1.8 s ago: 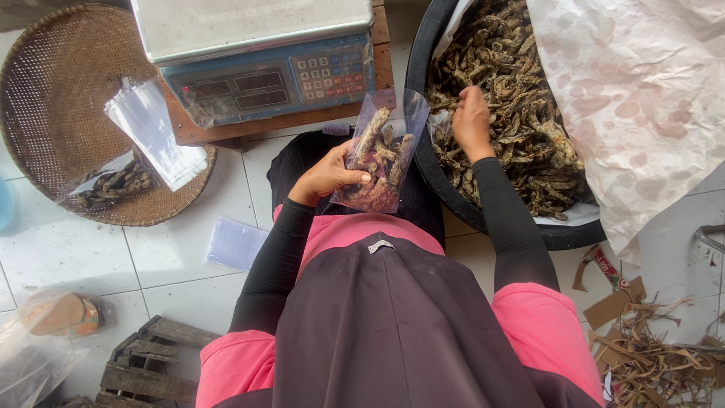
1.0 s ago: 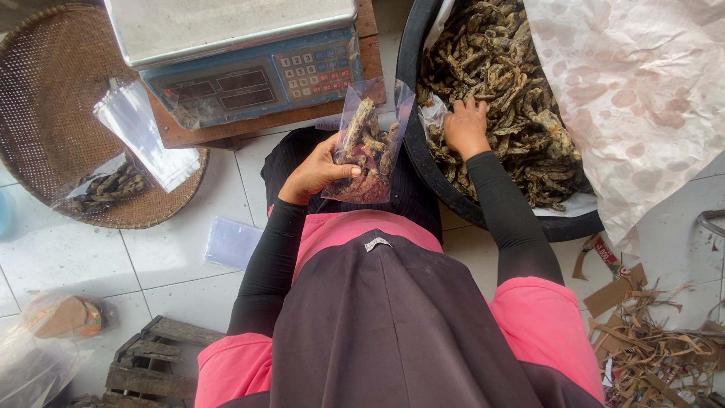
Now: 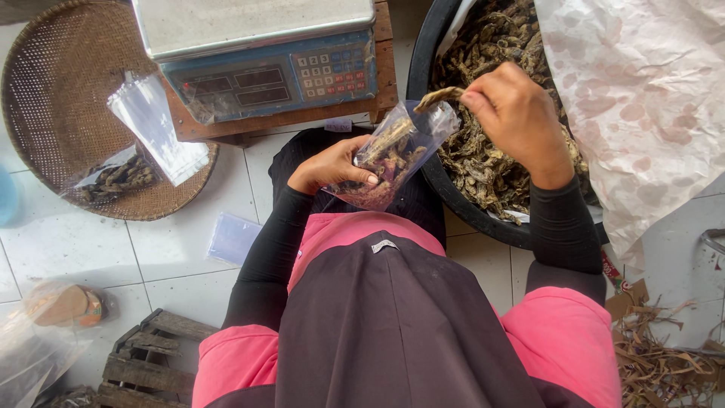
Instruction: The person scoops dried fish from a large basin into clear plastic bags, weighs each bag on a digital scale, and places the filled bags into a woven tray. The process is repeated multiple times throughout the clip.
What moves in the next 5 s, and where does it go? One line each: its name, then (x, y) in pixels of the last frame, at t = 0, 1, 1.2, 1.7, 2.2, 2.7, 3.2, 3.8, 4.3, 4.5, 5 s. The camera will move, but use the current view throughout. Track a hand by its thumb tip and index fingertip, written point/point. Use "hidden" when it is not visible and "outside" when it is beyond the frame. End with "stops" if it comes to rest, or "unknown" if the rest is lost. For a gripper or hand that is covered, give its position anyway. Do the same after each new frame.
clear plastic bag of dried fish: (391, 156) (385, 164) (384, 165) (352, 142) (378, 126) (390, 146) (382, 152) outside outside outside outside
long dried fish piece: (439, 97) (388, 147) (385, 142) hidden hidden hidden hidden hidden hidden hidden hidden
thin dried fish piece: hidden hidden hidden hidden (503, 77) (391, 114) hidden hidden hidden hidden hidden
left hand: (376, 184)/(390, 147) (373, 189)/(390, 154) (364, 190)/(381, 156) (337, 170)/(347, 137) (364, 153)/(375, 116) (378, 168)/(394, 133) (376, 171)/(390, 134) (274, 27)/outside outside outside (209, 8)/(204, 5)
right hand: (464, 98)/(472, 97) (400, 170)/(395, 154) (427, 134)/(421, 131) (459, 81)/(464, 59) (500, 51)/(506, 48) (405, 115)/(415, 98) (407, 137)/(393, 132) (431, 17)/(424, 13) (337, 96)/(332, 93) (344, 118)/(339, 113) (360, 146)/(354, 140)

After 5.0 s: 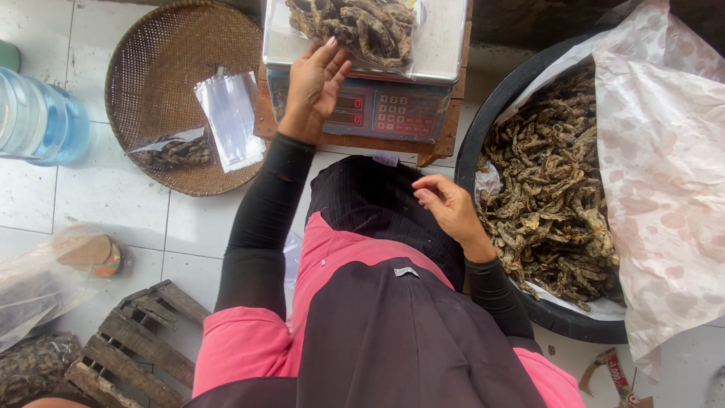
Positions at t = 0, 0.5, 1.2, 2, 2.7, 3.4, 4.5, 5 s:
clear plastic bag of dried fish: (353, 25) (353, 25) (353, 25) (353, 25) (353, 25) (353, 25) (368, 26) (367, 42)
dried fish piece: hidden hidden hidden hidden hidden hidden (477, 100) (529, 46)
left hand: (332, 42)/(325, 37) (253, 157)/(255, 154) (350, 189)/(350, 185) (343, 183)/(342, 179) (336, 181)/(337, 176) (338, 179)/(338, 176) (305, 14)/(297, 13) outside
right hand: (421, 192)/(417, 184) (528, 193)/(530, 189) (504, 203)/(517, 193) (519, 216)/(533, 212) (515, 161)/(511, 160) (506, 159)/(503, 153) (481, 111)/(487, 91) (561, 63)/(548, 61)

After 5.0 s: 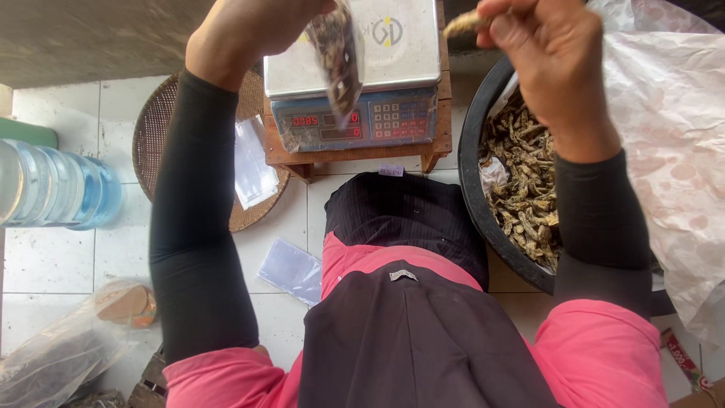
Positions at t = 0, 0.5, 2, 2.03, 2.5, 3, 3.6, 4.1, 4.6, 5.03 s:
clear plastic bag of dried fish: (336, 57) (380, 78) (339, 14) (339, 13) (327, 44) stops
left hand: (324, 7)/outside (355, 31)/(374, 34) unknown

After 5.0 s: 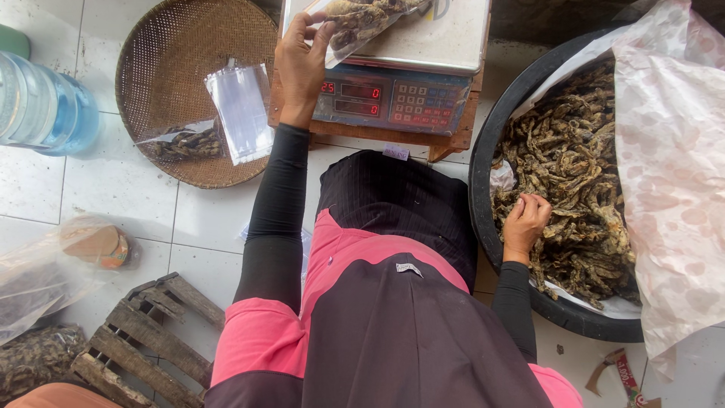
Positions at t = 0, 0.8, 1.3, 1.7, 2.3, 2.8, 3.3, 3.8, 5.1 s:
clear plastic bag of dried fish: (369, 17) (369, 17) (369, 17) (370, 14) (219, 54) (91, 88) (162, 105) (178, 125) (176, 140)
left hand: (332, 25)/(323, 18) (263, 49)/(264, 45) (280, 51)/(275, 47) (306, 7)/outside unknown
right hand: (521, 201)/(522, 198) (524, 199)/(524, 195) (525, 199)/(524, 194) (526, 201)/(526, 196) (524, 193)/(524, 189) (516, 179)/(515, 174) (503, 164)/(503, 164) (501, 153)/(501, 154) (491, 146)/(491, 146)

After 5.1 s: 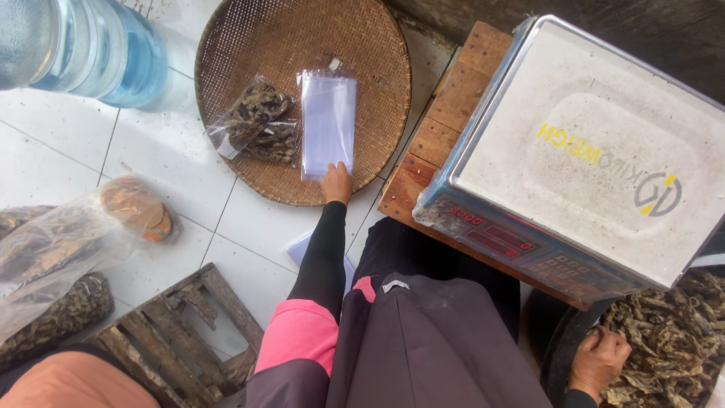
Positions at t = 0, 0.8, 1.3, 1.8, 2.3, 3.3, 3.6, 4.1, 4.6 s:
clear plastic bag: (328, 127) (407, 301) outside outside outside outside outside stops
left hand: (342, 168)/(339, 165) (412, 330)/(404, 323) outside outside outside outside outside outside outside
right hand: (599, 326)/(599, 326) (575, 396)/(581, 383) outside outside outside outside outside outside outside

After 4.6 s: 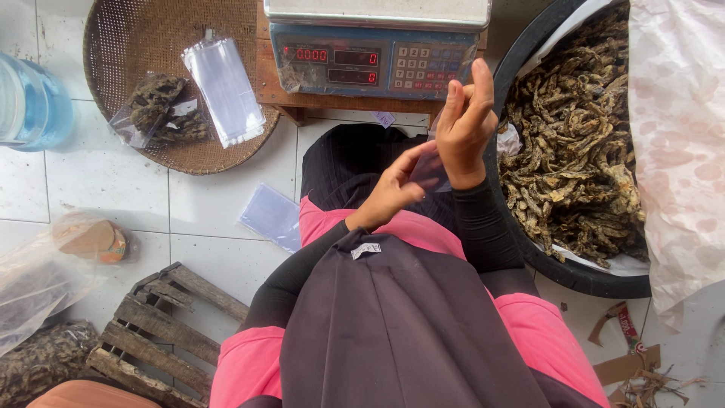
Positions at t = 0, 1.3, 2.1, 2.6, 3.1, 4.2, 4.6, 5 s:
clear plastic bag: (432, 162) (447, 157) (446, 156) (448, 150) (459, 143) (522, 201) (476, 203) (468, 180)
left hand: (424, 178)/(431, 149) (431, 159)/(439, 159) (428, 160)/(434, 169) (435, 163)/(439, 163) (442, 167)/(437, 166) (489, 264)/(496, 260) (445, 153)/(442, 118) (436, 150)/(441, 112)
right hand: (457, 82)/(485, 65) (475, 91)/(502, 70) (475, 93)/(500, 74) (470, 91)/(493, 71) (472, 107)/(492, 85) (542, 175)/(536, 151) (449, 180)/(461, 144) (436, 179)/(431, 147)

